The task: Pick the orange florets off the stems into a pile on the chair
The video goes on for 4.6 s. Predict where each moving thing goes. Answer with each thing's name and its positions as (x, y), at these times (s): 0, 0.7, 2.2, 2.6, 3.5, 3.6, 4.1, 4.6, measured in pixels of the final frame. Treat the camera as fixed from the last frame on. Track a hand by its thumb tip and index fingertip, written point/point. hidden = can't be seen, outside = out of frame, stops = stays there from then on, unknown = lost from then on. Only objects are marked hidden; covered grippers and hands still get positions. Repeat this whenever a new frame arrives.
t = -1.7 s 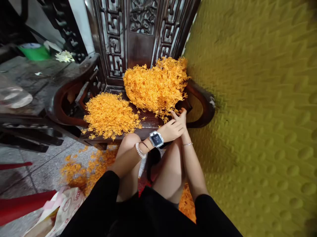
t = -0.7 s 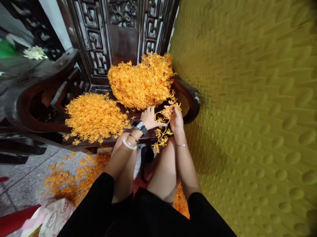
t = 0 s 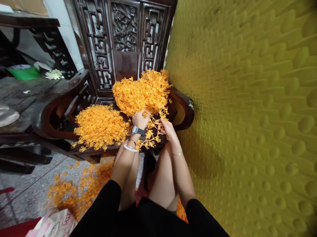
orange floret sprig: (153, 130) (157, 166) (145, 141) (149, 151) (149, 164) (147, 163) (148, 157) (153, 164)
left hand: (150, 113)/(149, 114) (150, 112)/(151, 111) (123, 106)/(120, 109) (129, 132)/(125, 134) (130, 144)/(128, 141) (129, 144)/(130, 143) (122, 138)/(124, 151) (123, 143)/(117, 156)
right hand: (161, 117)/(158, 122) (175, 153)/(170, 162) (148, 137)/(147, 135) (156, 140)/(155, 142) (132, 138)/(134, 145) (132, 136)/(133, 143) (131, 136)/(145, 144) (131, 150)/(145, 158)

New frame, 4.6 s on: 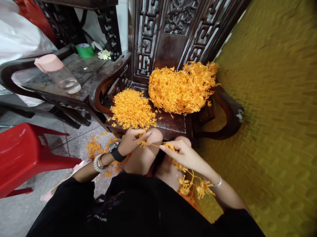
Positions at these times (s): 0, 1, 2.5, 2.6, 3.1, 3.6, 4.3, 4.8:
orange floret sprig: (182, 168) (182, 149) (183, 133) (177, 130) (178, 126) (166, 139) (164, 134) (162, 138)
left hand: (153, 136)/(145, 144) (146, 105)/(141, 97) (140, 97)/(136, 103) (139, 95)/(134, 100) (183, 121)/(181, 117) (171, 113)/(173, 116) (170, 122)/(167, 123) (166, 118)/(165, 128)
right hand: (160, 145)/(170, 156) (191, 124)/(185, 136) (193, 116)/(193, 118) (186, 120)/(187, 115) (175, 127)/(179, 113) (166, 129)/(167, 124) (167, 124)/(169, 122) (169, 114)/(170, 112)

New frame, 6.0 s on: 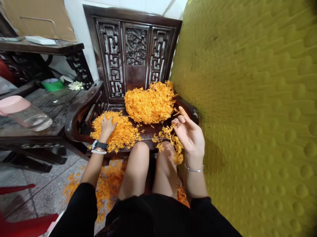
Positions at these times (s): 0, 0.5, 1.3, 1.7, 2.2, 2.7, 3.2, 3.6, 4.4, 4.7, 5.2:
orange floret sprig: (169, 138) (159, 150) (170, 138) (153, 140) (148, 162) (153, 156) (150, 164) (148, 160) (149, 159) (162, 142) (154, 138)
left hand: (117, 121)/(113, 118) (159, 138)/(155, 145) (113, 121)/(111, 125) (149, 144)/(153, 144) (135, 133)/(140, 135) (154, 161)/(151, 148) (149, 153)/(152, 144) (141, 143)/(141, 150) (119, 133)/(114, 147) (114, 119)/(112, 122) (145, 121)/(147, 115)
right hand: (183, 115)/(184, 108) (164, 122)/(162, 115) (195, 112)/(194, 103) (178, 123)/(177, 123) (152, 142)/(156, 137) (164, 133)/(164, 129) (150, 157)/(147, 150) (148, 158)/(148, 152) (155, 159)/(165, 168) (173, 137)/(173, 145) (160, 133)/(163, 141)

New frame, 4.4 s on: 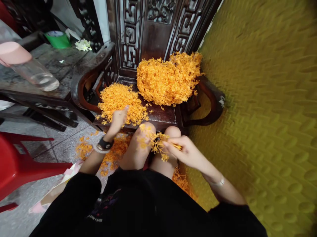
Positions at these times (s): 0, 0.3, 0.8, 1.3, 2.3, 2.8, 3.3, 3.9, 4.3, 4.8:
orange floret sprig: (158, 142) (175, 127) (167, 121) (159, 125) (165, 120) (165, 120) (164, 120) (166, 128) (169, 125) (166, 125)
left hand: (128, 109)/(122, 122) (124, 93)/(122, 96) (161, 99)/(164, 92) (158, 100)/(146, 111) (158, 96)/(160, 107) (129, 91)/(126, 91) (157, 111)/(153, 120) (126, 95)/(126, 99) (133, 91)/(132, 98) (162, 111)/(157, 124)
right hand: (164, 143)/(173, 154) (191, 124)/(188, 132) (176, 117)/(176, 126) (161, 133)/(164, 143) (167, 119)/(164, 126) unknown

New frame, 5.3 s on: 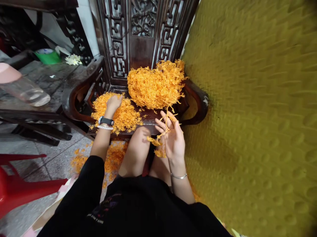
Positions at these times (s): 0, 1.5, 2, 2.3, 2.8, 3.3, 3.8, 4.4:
orange floret sprig: (161, 133) (165, 151) (174, 156) (207, 144) (175, 131) (162, 131) (157, 129) (152, 145)
left hand: (125, 93)/(119, 99) (149, 135)/(150, 130) (142, 141)/(140, 146) (79, 117)/(78, 134) (118, 104)/(116, 98) (155, 119)/(151, 109) (149, 115)/(148, 123) unknown
right hand: (176, 121)/(168, 114) (152, 133)/(155, 139) (156, 134)/(171, 144) (208, 115)/(211, 130) (179, 108)/(185, 123) (168, 107)/(173, 122) (169, 114)/(170, 128) (154, 126)/(161, 138)

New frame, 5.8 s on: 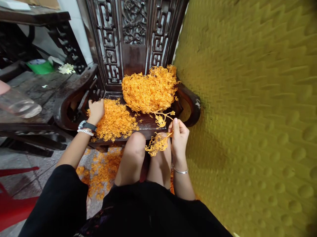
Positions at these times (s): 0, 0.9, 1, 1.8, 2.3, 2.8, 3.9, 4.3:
orange floret sprig: (160, 132) (140, 145) (139, 149) (154, 129) (155, 130) (154, 125) (139, 132) (134, 129)
left hand: (101, 105)/(103, 102) (128, 110)/(129, 122) (126, 107)/(126, 120) (113, 101)/(117, 101) (147, 127)/(145, 129) (145, 120)/(148, 126) (133, 111)/(133, 107) (130, 115)/(122, 108)
right hand: (176, 118)/(170, 130) (139, 129)/(144, 140) (136, 130)/(141, 141) (168, 118)/(167, 123) (166, 120)/(166, 125) (162, 129)/(161, 130) (140, 130)/(141, 138) (139, 130)/(139, 137)

